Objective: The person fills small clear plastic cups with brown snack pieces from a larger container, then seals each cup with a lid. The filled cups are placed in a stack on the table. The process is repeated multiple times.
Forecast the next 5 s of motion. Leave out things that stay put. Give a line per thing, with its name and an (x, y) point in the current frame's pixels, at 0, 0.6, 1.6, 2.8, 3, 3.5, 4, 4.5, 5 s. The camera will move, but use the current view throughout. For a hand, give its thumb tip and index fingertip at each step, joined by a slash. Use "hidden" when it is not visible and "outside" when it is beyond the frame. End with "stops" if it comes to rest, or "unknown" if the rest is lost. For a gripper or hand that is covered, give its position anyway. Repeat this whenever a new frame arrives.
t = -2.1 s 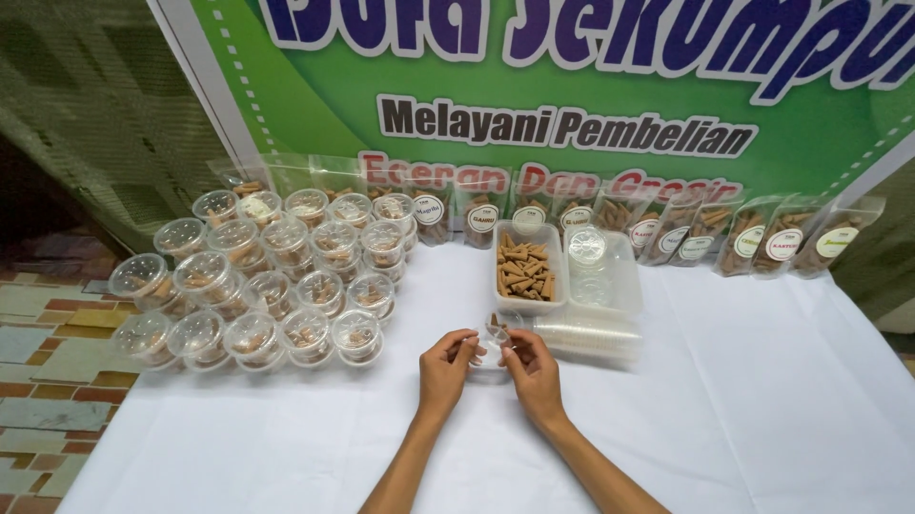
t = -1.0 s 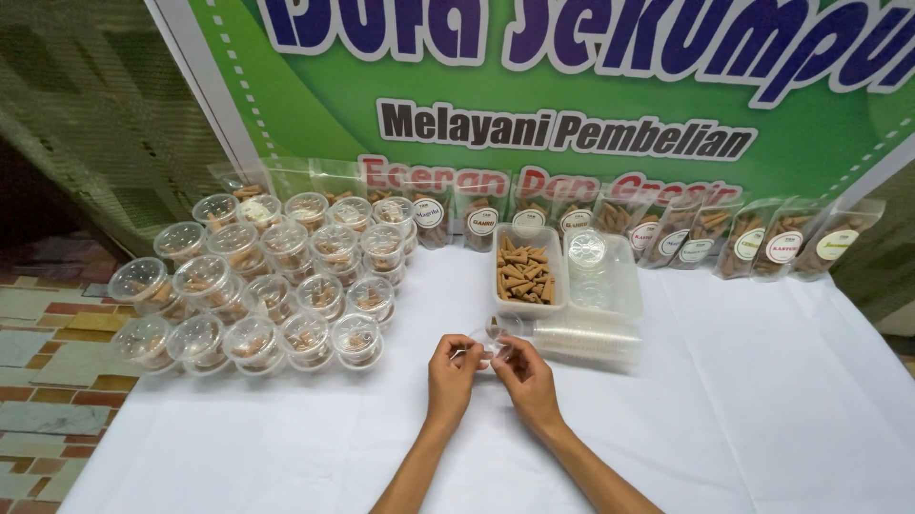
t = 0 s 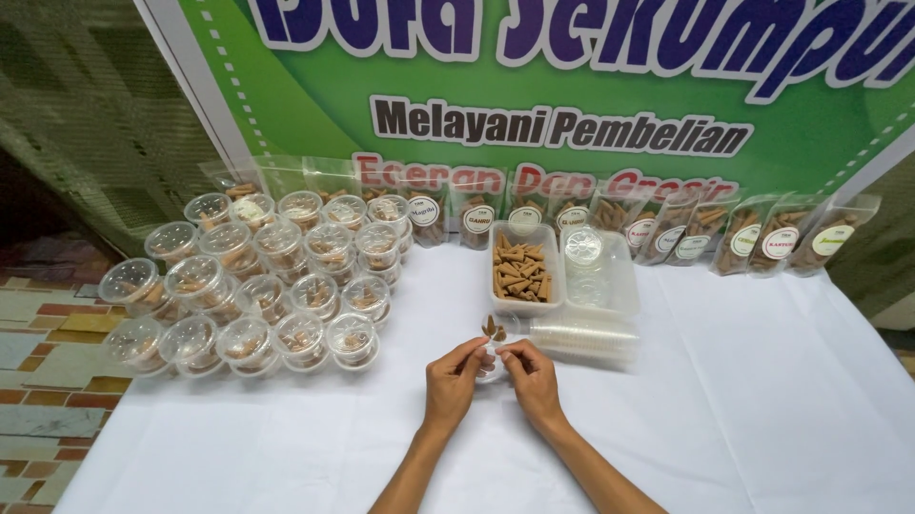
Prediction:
right hand: (506, 352)/(496, 356) (508, 350)/(503, 354) (505, 350)/(502, 349) (509, 348)/(506, 341) (509, 349)/(505, 336) (506, 353)/(496, 347) (504, 349)/(503, 345) (503, 354)/(495, 346) (503, 350)/(503, 348)

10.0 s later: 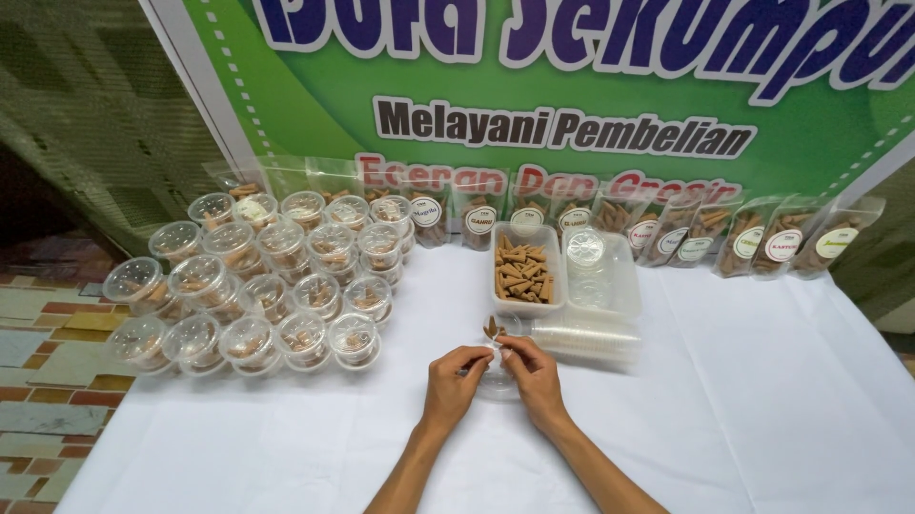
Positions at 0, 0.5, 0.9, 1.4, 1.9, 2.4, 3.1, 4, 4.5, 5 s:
small clear plastic cup with brown pieces: (495, 328) (495, 328) (491, 335) (488, 345) (488, 349) (481, 351) (486, 350) stops
round clear plastic lid: (495, 367) (499, 346) (494, 329) (491, 338) (485, 343) (480, 347) (485, 341) stops
left hand: (488, 360)/(493, 354) (485, 348)/(491, 334) (491, 356)/(486, 345) (496, 361)/(492, 350) (492, 362)/(482, 336) (492, 361)/(481, 335) (490, 355)/(484, 334) (488, 353)/(480, 338) (479, 346)/(476, 329) (486, 348)/(477, 330)
right hand: (505, 352)/(495, 339) (522, 344)/(518, 340) (542, 340)/(539, 333) (509, 347)/(506, 317) (497, 356)/(491, 325) (494, 360)/(484, 333) (499, 357)/(490, 336) (500, 356)/(490, 341) (505, 352)/(499, 335) (504, 352)/(500, 332)

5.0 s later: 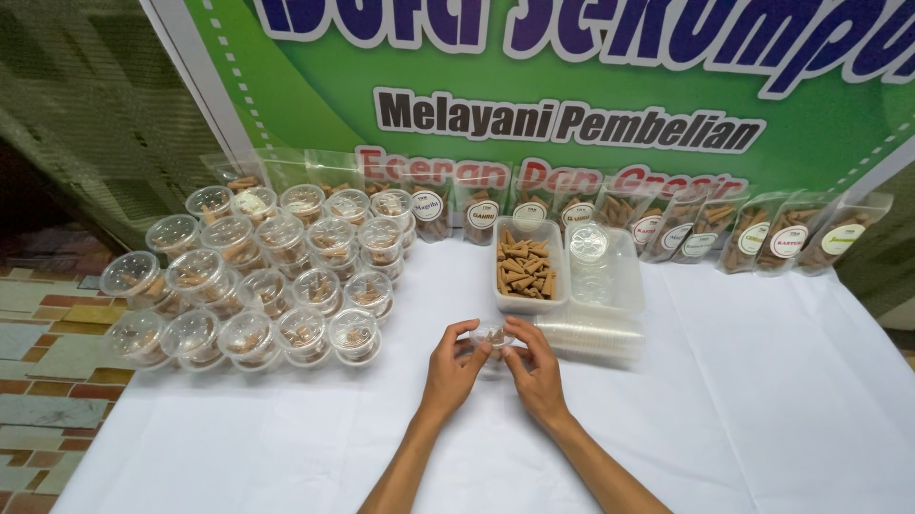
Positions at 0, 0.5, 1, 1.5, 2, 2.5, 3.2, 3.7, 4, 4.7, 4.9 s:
small clear plastic cup with brown pieces: (492, 346) (492, 340) (489, 339) (491, 341) (493, 344) (487, 340) (490, 333) (339, 288) (244, 282) (244, 279) (256, 276)
round clear plastic lid: (490, 334) (492, 333) (488, 332) (490, 335) (493, 340) (486, 333) (490, 327) (337, 282) (241, 275) (241, 272) (251, 268)
left hand: (487, 344)/(478, 326) (496, 351)/(479, 336) (493, 345)/(474, 316) (494, 351)/(476, 319) (497, 359)/(482, 323) (482, 345)/(474, 323) (487, 340)/(476, 312) (344, 306)/(312, 275) (250, 294)/(233, 284) (248, 289)/(236, 278) (244, 301)/(224, 289)
right hand: (506, 348)/(502, 328) (505, 345)/(512, 316) (504, 348)/(509, 319) (506, 345)/(510, 321) (518, 338)/(514, 322) (504, 346)/(506, 321) (496, 356)/(509, 319) (354, 306)/(361, 275) (266, 297)/(263, 271) (263, 295)/(262, 265) (286, 295)/(289, 267)

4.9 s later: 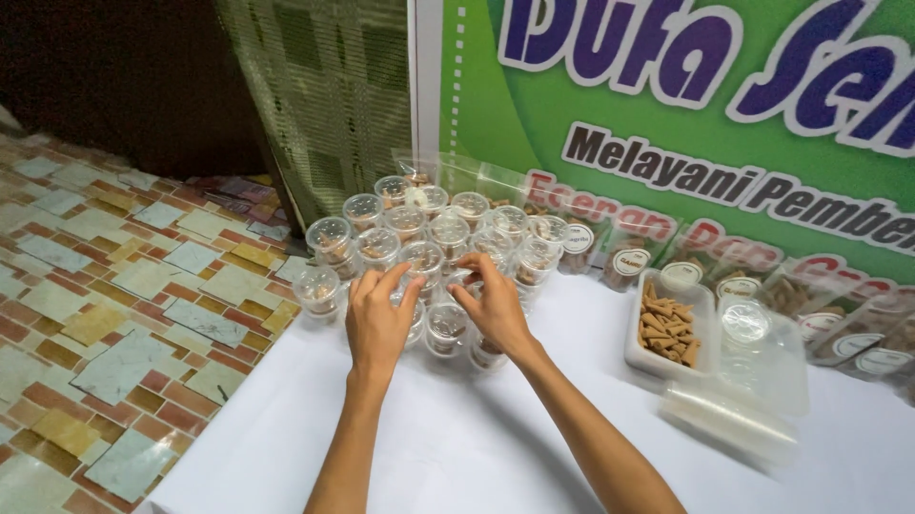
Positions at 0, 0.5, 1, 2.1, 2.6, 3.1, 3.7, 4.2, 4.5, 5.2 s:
small clear plastic cup: hidden hidden (682, 402) (656, 392) (647, 377) (646, 385) (641, 385) (641, 382) (642, 382) (631, 381)
left hand: (419, 284)/(406, 269) (634, 400)/(638, 386) (697, 417)/(693, 386) (660, 405)/(653, 373) (644, 391)/(632, 357) (649, 408)/(638, 363) (645, 404)/(633, 357) stops
right hand: (449, 289)/(459, 265) (642, 409)/(649, 391) (684, 440)/(707, 396) (673, 434)/(706, 396) (657, 440)/(665, 405) (656, 440)/(665, 401) (669, 333)/(665, 317) (656, 315)/(650, 304) (660, 310)/(656, 299) (632, 384)/(634, 377)

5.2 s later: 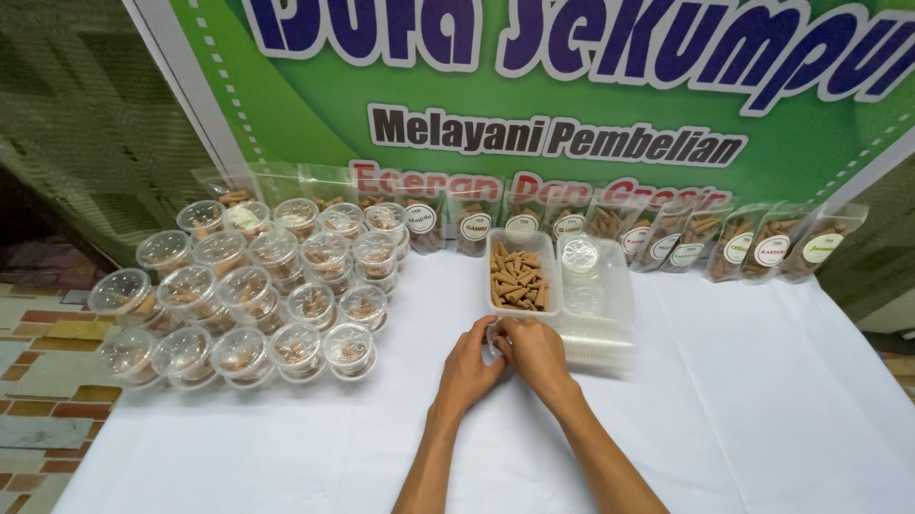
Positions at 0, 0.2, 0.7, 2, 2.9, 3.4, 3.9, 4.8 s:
right hand: (501, 341)/(502, 334) (500, 342)/(500, 337) (499, 343)/(499, 338) (503, 264)/(500, 255) (505, 260)/(502, 255) (510, 321)/(506, 313) (510, 335)/(506, 331) (510, 335)/(506, 331)

